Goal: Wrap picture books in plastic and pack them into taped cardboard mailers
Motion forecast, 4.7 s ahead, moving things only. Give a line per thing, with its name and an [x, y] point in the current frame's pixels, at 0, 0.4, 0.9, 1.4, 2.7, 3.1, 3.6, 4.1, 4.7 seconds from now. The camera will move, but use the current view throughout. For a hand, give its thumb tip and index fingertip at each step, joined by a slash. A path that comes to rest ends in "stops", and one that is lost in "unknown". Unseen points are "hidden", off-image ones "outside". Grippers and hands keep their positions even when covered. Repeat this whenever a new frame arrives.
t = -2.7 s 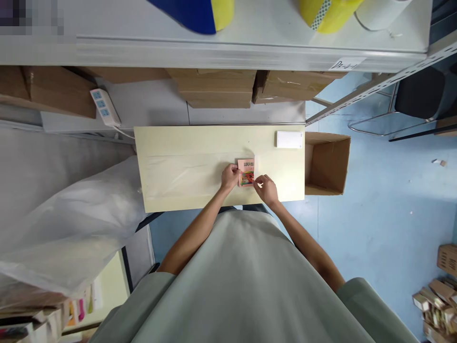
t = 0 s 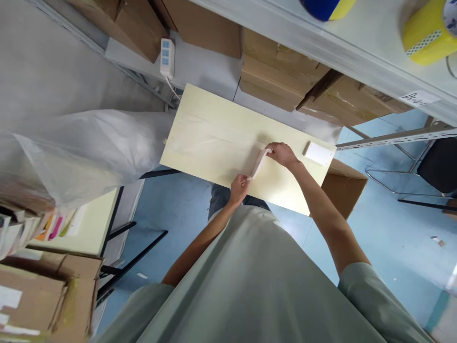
small pink picture book: [258, 163] [248, 162] [250, 160] [257, 162] [248, 157] [254, 155] [236, 150] [234, 155] [249, 163]
translucent plastic wrapping sheet: [225, 148] [219, 145] [226, 149] [236, 151] [232, 153] [240, 154] [224, 149] [227, 152] [240, 159]
left hand: [250, 179]/[249, 179] [242, 179]/[244, 182] [236, 164]/[240, 154] [245, 166]/[250, 157] [234, 163]/[239, 150] [243, 166]/[246, 152] [219, 166]/[220, 151] [221, 165]/[226, 150] [236, 170]/[242, 157]
right hand: [267, 154]/[264, 152] [256, 148]/[255, 149] [261, 158]/[265, 153] [264, 166]/[266, 165] [255, 165]/[256, 162] [262, 163]/[262, 164] [229, 162]/[229, 159] [242, 162]/[242, 161] [249, 170]/[252, 173]

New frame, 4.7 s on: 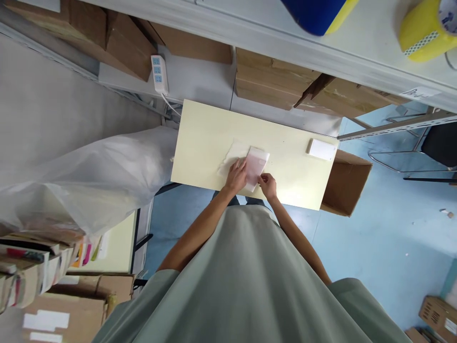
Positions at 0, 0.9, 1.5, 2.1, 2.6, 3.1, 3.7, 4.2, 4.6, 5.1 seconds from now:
small pink picture book: [256, 168] [231, 159] [224, 155] [200, 135] stops
translucent plastic wrapping sheet: [246, 165] [228, 159] [224, 155] [200, 135] stops
cardboard mailer box with white labels: [54, 321] [54, 321] [54, 321] [54, 321] [54, 321] [54, 321] [54, 321] [54, 321] [79, 310] outside
left hand: [244, 176]/[248, 162] [216, 173]/[220, 163] [216, 167]/[222, 157] [194, 150]/[200, 141] [179, 172]/[183, 167] [154, 225]/[157, 224] [89, 323]/[96, 316] [101, 331]/[75, 327] [117, 310]/[92, 302] outside
right hand: [257, 175]/[260, 177] [224, 167]/[227, 164] [231, 167]/[233, 157] [208, 149]/[210, 138] [198, 163]/[200, 155] [168, 209]/[169, 203] [120, 297]/[127, 285] outside/[100, 332] outside/[107, 330] outside/[96, 341]

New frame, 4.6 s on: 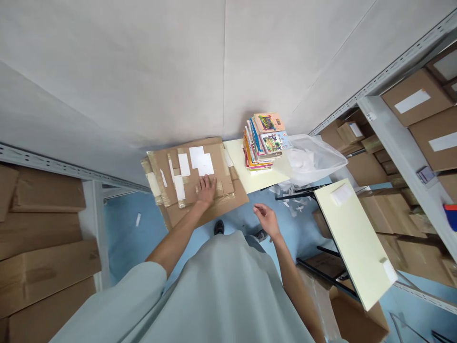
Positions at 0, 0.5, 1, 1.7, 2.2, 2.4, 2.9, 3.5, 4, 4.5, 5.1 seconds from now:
cardboard mailer box with white labels: [199, 171] [192, 161] [213, 110] [376, 200] [385, 226] [387, 230] [380, 230] [389, 236] [394, 234] [384, 230] [385, 231]
left hand: [212, 199]/[215, 179] [199, 182]/[207, 169] [218, 149]/[204, 142] [377, 193]/[359, 185] [385, 209]/[369, 202] [385, 213]/[371, 207] [369, 213]/[371, 212] [391, 220]/[374, 219] [397, 226]/[377, 220] [385, 218]/[366, 215] [381, 223]/[371, 212]
right hand: [253, 208]/[252, 206] [251, 205]/[249, 204] [281, 200]/[275, 197] [411, 232]/[398, 222] [404, 253]/[396, 254] [401, 255]/[394, 256] [387, 251]/[384, 252] [407, 258]/[393, 249] [415, 252]/[398, 245] [403, 245]/[391, 242] [402, 255]/[396, 251]

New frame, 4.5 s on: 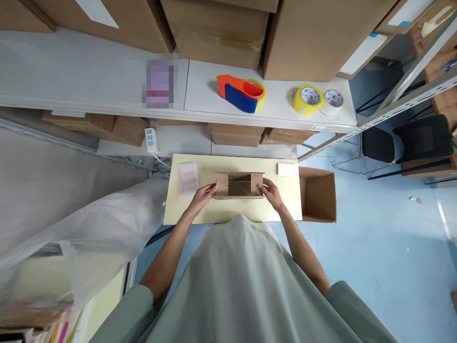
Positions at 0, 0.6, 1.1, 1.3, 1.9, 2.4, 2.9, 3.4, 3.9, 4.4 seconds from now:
left hand: [220, 185]/[220, 187] [220, 202]/[216, 182] [223, 187]/[219, 175] [221, 188]/[220, 182] [221, 182]/[221, 180] [221, 184]/[221, 184] [221, 179]/[222, 178] [220, 177]/[220, 177] [219, 128]/[224, 126] [210, 120]/[217, 117]
right hand: [259, 184]/[257, 178] [264, 200]/[266, 184] [259, 187]/[263, 180] [258, 188]/[262, 178] [263, 183]/[263, 183] [260, 186]/[261, 186] [260, 181]/[262, 180] [260, 180]/[261, 181] [252, 121]/[254, 113] [236, 103]/[244, 89]

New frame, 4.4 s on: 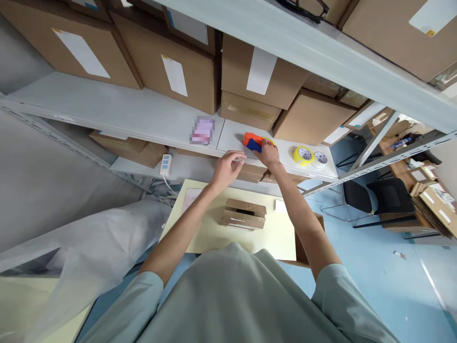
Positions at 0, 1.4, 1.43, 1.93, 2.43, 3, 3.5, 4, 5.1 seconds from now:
orange and blue tape dispenser: [257, 144] [232, 202] [232, 203] [230, 219] [246, 211] [235, 204] [232, 205] [232, 207] [261, 218]
left hand: [242, 161]/[246, 159] [210, 192]/[214, 194] [210, 193]/[214, 195] [214, 206]/[215, 212] [213, 208]/[213, 213] [224, 212]/[226, 212] [228, 213]/[226, 208] [234, 216]/[238, 205] [233, 213]/[231, 205]
right hand: [254, 151]/[260, 143] [234, 216]/[243, 202] [234, 217]/[243, 204] [223, 223]/[240, 218] [238, 212]/[259, 215] [229, 205]/[245, 207] [224, 205]/[243, 207] [224, 208]/[243, 207] [255, 217]/[264, 218]

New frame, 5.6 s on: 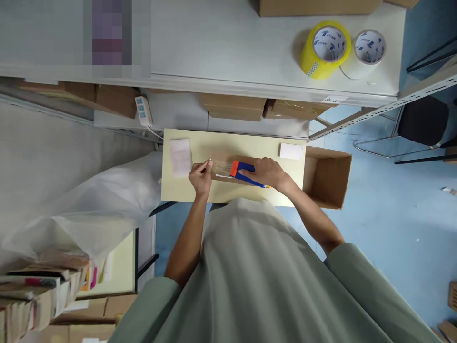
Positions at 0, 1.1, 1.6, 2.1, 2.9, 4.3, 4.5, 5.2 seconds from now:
cardboard mailer box with white labels: [228, 169] [238, 170] [232, 172] [227, 167] [202, 186] [225, 170] [225, 169] [225, 165]
orange and blue tape dispenser: [248, 173] [274, 179] [270, 174] [267, 170] [248, 93] [229, 44] stops
left hand: [209, 160]/[210, 160] [213, 162]/[213, 163] [208, 167]/[208, 168] [206, 166]/[207, 166] [197, 106]/[204, 93] [222, 172]/[212, 172] [223, 170]/[213, 172] [207, 174]/[207, 170]
right hand: [241, 172]/[254, 173] [272, 179]/[281, 178] unknown

